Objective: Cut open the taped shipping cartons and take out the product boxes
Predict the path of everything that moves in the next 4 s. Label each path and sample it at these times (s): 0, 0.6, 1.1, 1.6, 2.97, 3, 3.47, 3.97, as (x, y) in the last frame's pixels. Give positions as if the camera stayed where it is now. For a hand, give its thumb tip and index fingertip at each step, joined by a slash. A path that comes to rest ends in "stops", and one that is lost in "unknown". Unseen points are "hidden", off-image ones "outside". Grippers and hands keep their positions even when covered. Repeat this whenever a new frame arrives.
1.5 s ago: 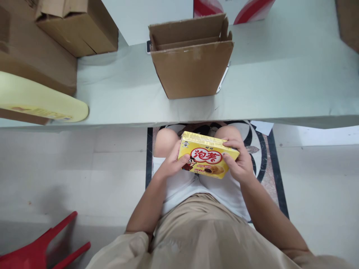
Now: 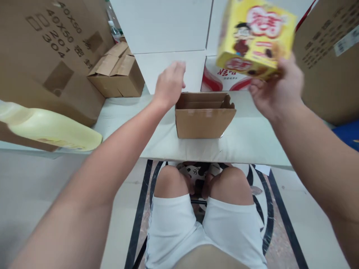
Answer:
yellow snack box: (257, 37) (284, 101) (266, 86) (261, 81) (252, 83) (252, 83) (252, 83) hidden
open brown cardboard carton: (204, 115) (204, 115) (204, 115) (204, 115) (290, 98) (291, 98) (281, 82) (259, 73)
left hand: (174, 62)/(183, 79) (165, 140)/(163, 137) (164, 140)/(160, 143) (164, 140)/(161, 142) (165, 141)/(163, 137) stops
right hand: (268, 67)/(264, 56) (282, 96)/(281, 101) (262, 97)/(268, 90) (249, 93)/(253, 83) (322, 109)/(314, 104) (322, 109)/(315, 105) (304, 82)/(303, 82) (249, 103)/(247, 103)

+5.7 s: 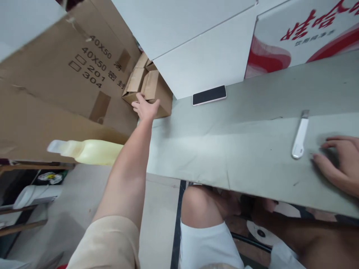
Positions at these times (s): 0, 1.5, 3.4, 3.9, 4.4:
taped brown cardboard carton: (157, 93) (243, 127) (244, 132) stops
white utility knife: (300, 136) (300, 136) (307, 119) (298, 129) (295, 130)
left hand: (158, 102)/(145, 97) (217, 139)/(212, 122) (216, 143)/(212, 126) stops
right hand: (312, 157)/(323, 152) (308, 157)/(305, 142) outside (341, 131)/(338, 118) outside

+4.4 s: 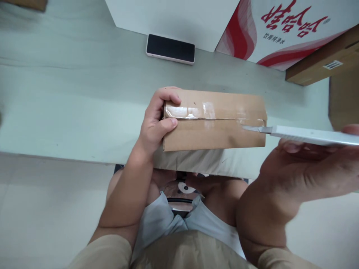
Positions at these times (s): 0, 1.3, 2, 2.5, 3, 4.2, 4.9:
taped brown cardboard carton: (214, 120) (212, 121) (210, 121) (208, 122) (201, 120) (204, 120) (206, 120)
white utility knife: (306, 134) (302, 131) (304, 136) (306, 122) (324, 111) (328, 121) (277, 134)
left hand: (177, 126)/(177, 103) (177, 128)/(176, 103) (172, 131)/(172, 102) (171, 131)/(170, 103) (171, 127)/(171, 101) (180, 124)/(177, 102) unknown
right hand: outside/(328, 130) (328, 129)/(309, 136) (348, 135)/(314, 146) (326, 112)/(313, 124) (284, 100)/(278, 113) (299, 107)/(294, 115) (266, 123)/(265, 125)

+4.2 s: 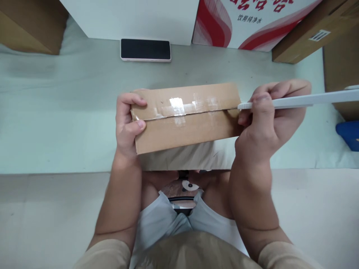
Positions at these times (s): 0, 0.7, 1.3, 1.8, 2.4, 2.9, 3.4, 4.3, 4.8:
taped brown cardboard carton: (186, 117) (189, 117) (189, 117) (189, 117) (192, 119) (185, 133) (186, 131) (170, 154) (165, 156)
white utility knife: (292, 102) (265, 122) (256, 121) (244, 124) hidden hidden hidden hidden hidden
right hand: (260, 91)/(260, 100) (251, 111)/(251, 113) (244, 111)/(245, 112) (236, 117)/(239, 113) (247, 106)/(239, 109) (243, 162)/(211, 138) (282, 140)/(225, 140) (143, 155)/(144, 151) unknown

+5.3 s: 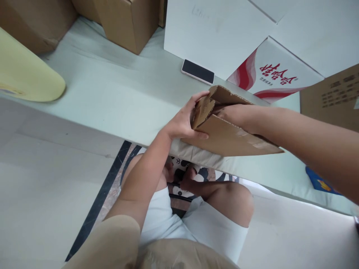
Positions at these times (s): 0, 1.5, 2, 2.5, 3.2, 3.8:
taped brown cardboard carton: (230, 129) (230, 129) (224, 113) (192, 79) (195, 79) (195, 79)
white and teal product box: hidden (270, 117) (275, 147) (279, 168) (242, 170) (288, 70)
left hand: (208, 143)/(210, 88) (207, 143)/(211, 93) (199, 134)/(193, 85) (184, 110)/(141, 57) (238, 188)/(216, 145) (301, 64)/(279, 72)
right hand: (214, 127)/(206, 129) (307, 120)/(273, 110) unknown

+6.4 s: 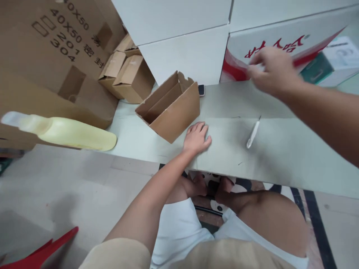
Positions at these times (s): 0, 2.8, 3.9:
left hand: (209, 137)/(208, 127) (209, 138)/(208, 128) (139, 88)/(122, 78)
right hand: (250, 69)/(250, 65) (241, 153)/(242, 142) (239, 152)/(237, 146)

